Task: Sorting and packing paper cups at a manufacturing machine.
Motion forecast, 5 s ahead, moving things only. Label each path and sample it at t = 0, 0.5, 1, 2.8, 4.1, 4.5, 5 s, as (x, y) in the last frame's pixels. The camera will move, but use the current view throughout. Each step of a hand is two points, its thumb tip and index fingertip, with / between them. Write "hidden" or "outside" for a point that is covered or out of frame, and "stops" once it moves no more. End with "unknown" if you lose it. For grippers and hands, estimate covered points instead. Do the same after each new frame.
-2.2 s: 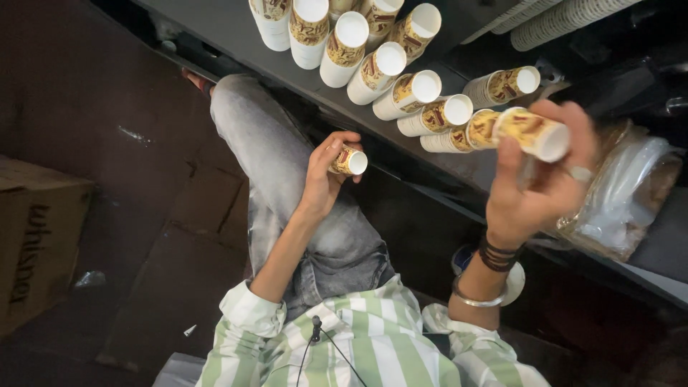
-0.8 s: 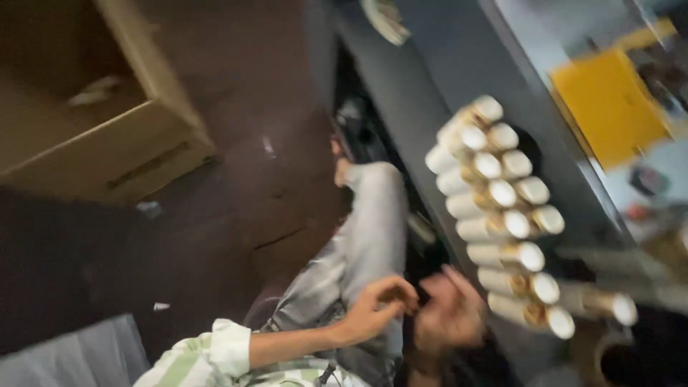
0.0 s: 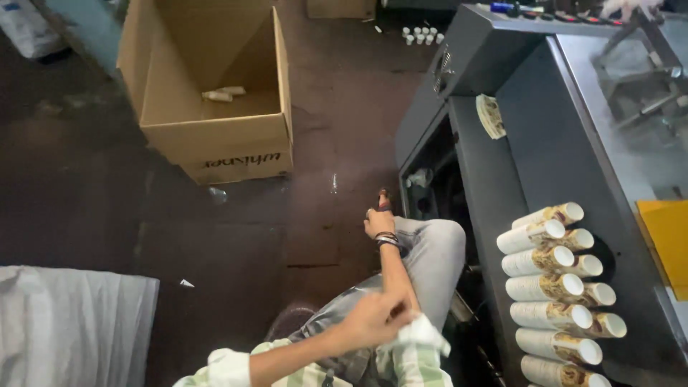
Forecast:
clear plastic sleeves: hidden hidden hidden hidden (443, 325) (405, 281) (413, 344)
left hand: (417, 324)/(406, 316) (371, 276)/(365, 273) (412, 303)/(411, 295) outside (425, 296)/(421, 303) (399, 251)/(404, 258) (430, 328)/(433, 320)
right hand: (362, 212)/(366, 211) (359, 204)/(360, 203) (351, 254)/(354, 243) unknown

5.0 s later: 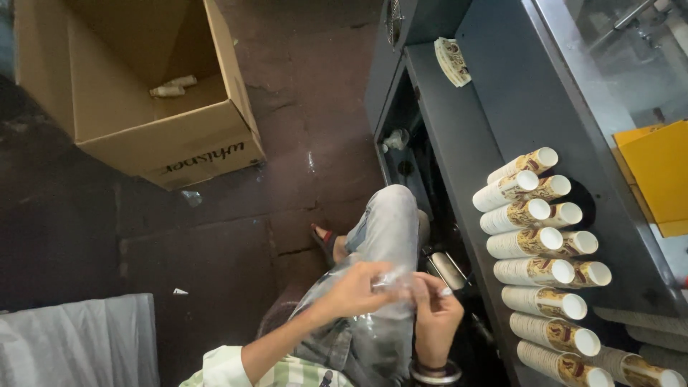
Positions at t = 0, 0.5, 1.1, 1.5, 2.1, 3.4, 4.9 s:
stack of printed paper cups: (562, 365) (562, 365) (562, 365) (562, 365) (562, 365) (504, 380) (340, 351)
clear plastic sleeves: (385, 306) (394, 310) (395, 304) (394, 303) (380, 336) (454, 365) (359, 294)
left hand: (398, 289)/(402, 279) (390, 291)/(396, 286) (389, 289)/(397, 292) (402, 297)/(409, 294) (387, 304)/(385, 304) (478, 346)/(477, 354) (372, 312)/(382, 303)
right hand: (416, 285)/(415, 272) (421, 299)/(412, 302) (428, 292)/(422, 290) (443, 305)/(443, 289) (435, 317)/(429, 316) (512, 367)/(517, 368) (379, 309)/(383, 289)

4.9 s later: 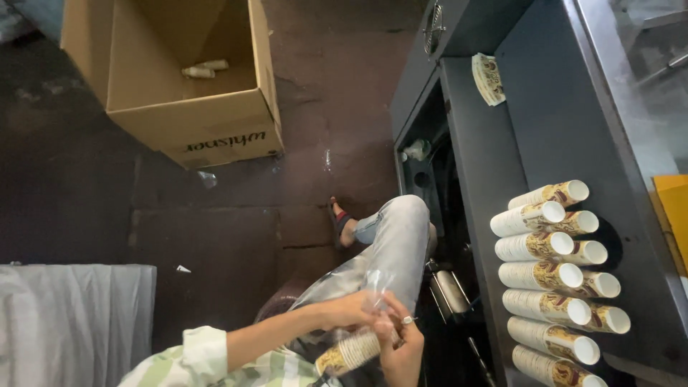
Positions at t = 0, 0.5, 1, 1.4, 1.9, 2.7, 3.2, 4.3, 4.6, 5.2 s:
stack of printed paper cups: (350, 353) (186, 39) (177, 82) (177, 82) (177, 82) hidden hidden hidden hidden hidden
stack of printed paper cups: (557, 370) (557, 370) (557, 370) (557, 370) (557, 370) (557, 370) (557, 370) (502, 374) (428, 362) (333, 350)
clear plastic sleeves: (374, 299) (292, 215) (285, 217) (357, 266) (398, 291) (396, 344) (381, 374) (463, 346) (455, 327) (347, 310)
left hand: (386, 319)/(395, 311) (270, 177)/(298, 181) (297, 201)/(300, 203) (346, 264)/(354, 263) (396, 280)/(390, 289) (405, 327)/(409, 323) (395, 359)/(402, 357) (484, 349)/(483, 354) (461, 343)/(459, 349) (354, 324)/(357, 319)

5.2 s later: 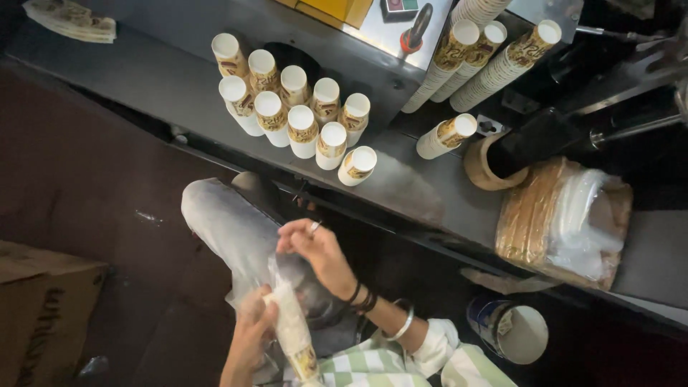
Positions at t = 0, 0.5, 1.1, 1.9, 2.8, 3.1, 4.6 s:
stack of printed paper cups: (357, 166) (357, 166) (357, 166) (357, 166) (359, 168) (338, 227) hidden
clear plastic sleeves: (263, 306) (140, 364) (299, 286) (295, 331) (311, 179) (313, 261) hidden
left hand: (278, 307)/(280, 296) (154, 370)/(139, 360) (284, 275)/(289, 271) (291, 279)/(295, 285) (340, 178)/(345, 178) (326, 205)/(333, 199) unknown
right hand: (287, 249)/(276, 252) (300, 241)/(285, 243) (303, 257)/(303, 260) (313, 247)/(311, 261) (380, 152)/(374, 139) (349, 195)/(352, 186) outside

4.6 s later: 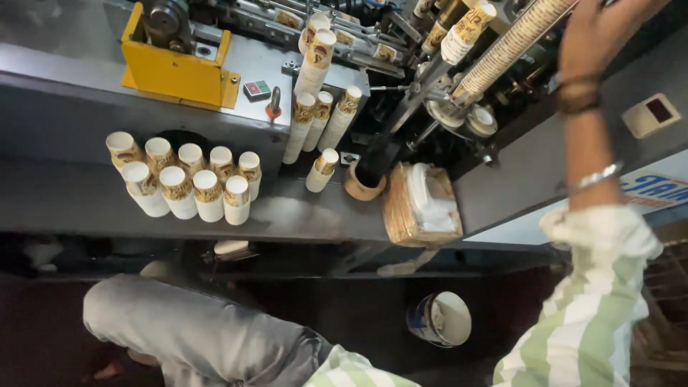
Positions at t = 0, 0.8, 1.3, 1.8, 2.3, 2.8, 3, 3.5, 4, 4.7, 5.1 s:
long stack of printed paper cups: (516, 45) (378, 70) (176, 369) (171, 381) (175, 375) (197, 348) (290, 235) (293, 189) (288, 196) (309, 204) (286, 212)
right hand: (536, 33)/(595, 6) (383, 260)/(381, 241) outside/(224, 356) (357, 199)/(360, 183) (261, 341)/(257, 311) (259, 334)/(252, 294) (306, 213)/(316, 175) (267, 227)/(281, 200) (256, 220)/(261, 195) (300, 220)/(319, 195) (282, 222)/(294, 191)

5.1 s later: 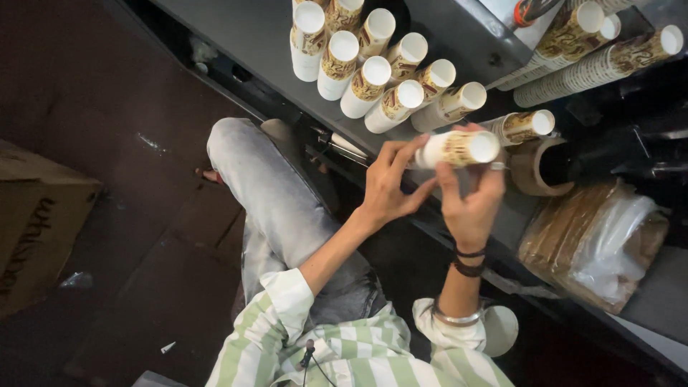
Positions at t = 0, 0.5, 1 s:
long stack of printed paper cups: (454, 149) (446, 129) (519, 158)
left hand: (434, 175)/(421, 134) (423, 149)/(399, 126) (413, 155)/(389, 131)
right hand: (444, 160)/(481, 131) (424, 139)/(461, 110) (483, 163)/(547, 140)

